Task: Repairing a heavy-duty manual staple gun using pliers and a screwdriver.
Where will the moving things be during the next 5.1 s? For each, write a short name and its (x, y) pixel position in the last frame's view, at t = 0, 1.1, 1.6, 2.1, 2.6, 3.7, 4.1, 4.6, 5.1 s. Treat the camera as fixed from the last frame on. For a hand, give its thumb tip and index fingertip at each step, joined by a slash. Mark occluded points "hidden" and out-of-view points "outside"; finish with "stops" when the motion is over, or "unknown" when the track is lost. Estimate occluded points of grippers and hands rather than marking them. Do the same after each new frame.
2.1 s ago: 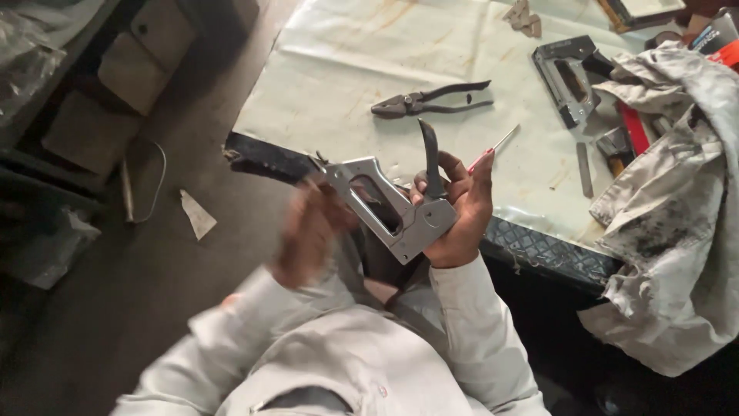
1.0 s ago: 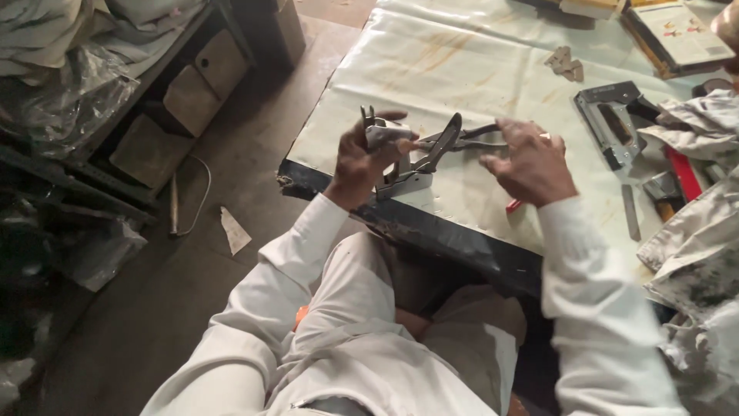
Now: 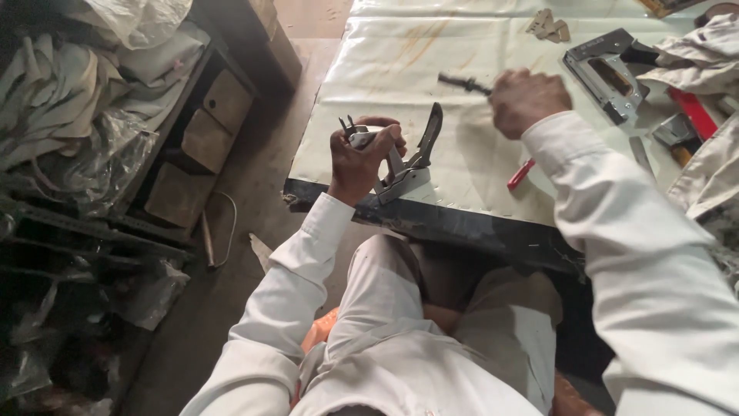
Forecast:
silver staple gun with dark lever: (394, 164) (391, 158) (389, 162) (395, 156) (400, 158) (410, 165) (408, 168) (413, 155) (402, 156)
dark combination pliers: (479, 88) (427, 160) (518, 92) (454, 112) (446, 120) (529, 88) (448, 194) (437, 182) (533, 149)
left hand: (393, 129)/(395, 125) (397, 145)/(398, 141) (396, 140)/(392, 133) (399, 134)/(394, 129) (405, 142)/(399, 140) (418, 152)/(402, 150) (422, 162)/(411, 157) (413, 126)/(395, 135) (395, 127)/(386, 140)
right hand: (493, 105)/(519, 91) (424, 188)/(432, 197) (546, 105)/(549, 87) (456, 108)/(473, 96) (456, 100)/(472, 88) (513, 145)/(521, 141) (452, 212)/(457, 213) (445, 208)/(458, 217) (539, 199)/(541, 195)

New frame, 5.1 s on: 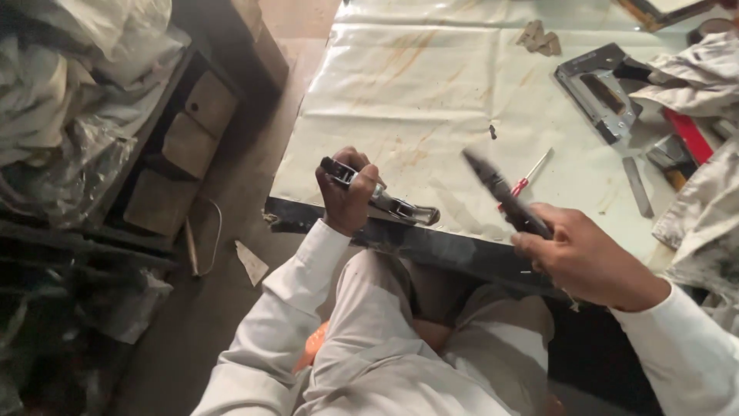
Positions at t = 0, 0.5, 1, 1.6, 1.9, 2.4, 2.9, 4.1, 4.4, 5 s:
silver staple gun with dark lever: (380, 196) (385, 198) (396, 197) (390, 212) (389, 200) (387, 178) (389, 169) (400, 170) (385, 165) (380, 182)
dark combination pliers: (508, 201) (470, 217) (466, 222) (470, 241) (471, 217) (503, 232) (452, 257) (489, 235) (478, 240) (491, 207)
left hand: (373, 168)/(363, 180) (377, 183)/(362, 193) (385, 184)/(367, 193) (391, 177)/(377, 188) (396, 159)/(385, 177) (388, 117)/(386, 144) (381, 115)/(384, 149) (364, 116)/(381, 135) (365, 109)/(369, 117) (370, 133)/(374, 147)
right hand: (516, 242)/(519, 236) (491, 255)/(472, 225) (493, 263)/(464, 227) (486, 269)/(466, 237) (489, 247)/(477, 220) (512, 262)/(510, 271) (460, 284)/(468, 295) (476, 263)/(475, 273) (474, 274)/(482, 287) (483, 239)/(516, 218)

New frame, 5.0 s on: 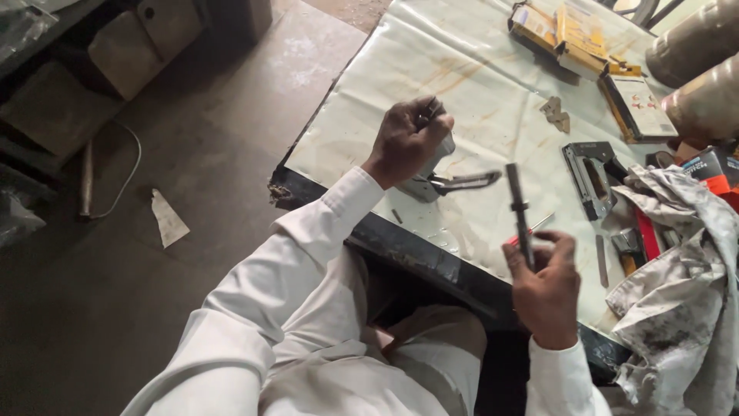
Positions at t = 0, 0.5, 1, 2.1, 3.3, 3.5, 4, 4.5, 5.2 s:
silver staple gun with dark lever: (434, 164) (439, 182) (407, 177) (409, 176) (406, 189) (412, 191) (409, 196) (435, 204) (524, 213)
dark combination pliers: (522, 220) (505, 196) (490, 204) (482, 217) (516, 203) stops
left hand: (450, 115)/(440, 130) (440, 196)/(434, 128) (423, 180)/(395, 130) (424, 175)/(406, 141) (388, 193)/(407, 133) (393, 197)/(411, 138) (403, 206)/(419, 151) (428, 224)/(462, 188) (504, 229)/(514, 176)
right hand: (507, 245)/(535, 236) (506, 226)/(518, 202) (496, 232)/(500, 206) (482, 244)/(494, 211) (479, 209)/(483, 196) (476, 209)/(481, 201) (461, 206)/(471, 200) (468, 208)/(473, 203) (471, 235)/(472, 209)

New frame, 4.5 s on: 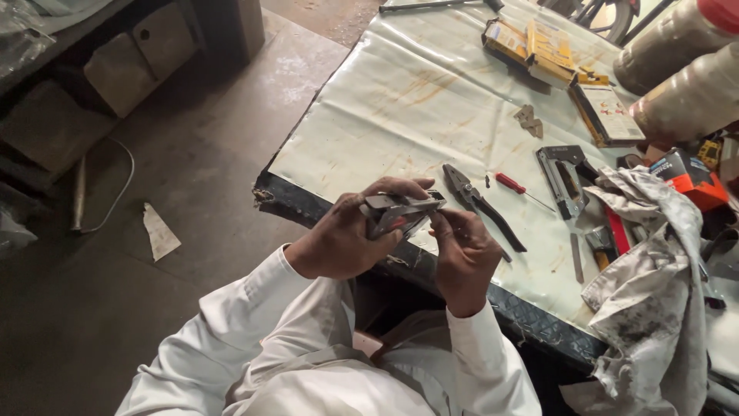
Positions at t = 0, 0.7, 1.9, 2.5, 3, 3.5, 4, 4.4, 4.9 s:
silver staple gun with dark lever: (400, 211) (487, 217) (409, 207) (411, 189) (428, 191) (432, 197) (427, 191) (420, 192) (419, 185)
dark combination pliers: (479, 206) (479, 206) (479, 206) (479, 206) (479, 206) (479, 203) (521, 223) (499, 229) (466, 198)
left hand: (396, 232)/(423, 195) (467, 233)/(473, 183) (397, 174)/(390, 159) (388, 182)/(395, 166) (411, 185)/(401, 171) (407, 196)/(412, 179) (400, 193)/(406, 176) stops
right hand: (436, 216)/(440, 211) (440, 242)/(440, 217) (394, 249)/(422, 204) (424, 213)/(424, 189) (459, 157)/(449, 156) (488, 231)/(497, 217) (524, 282)/(513, 256) (519, 275)/(503, 239) (495, 233)/(469, 194)

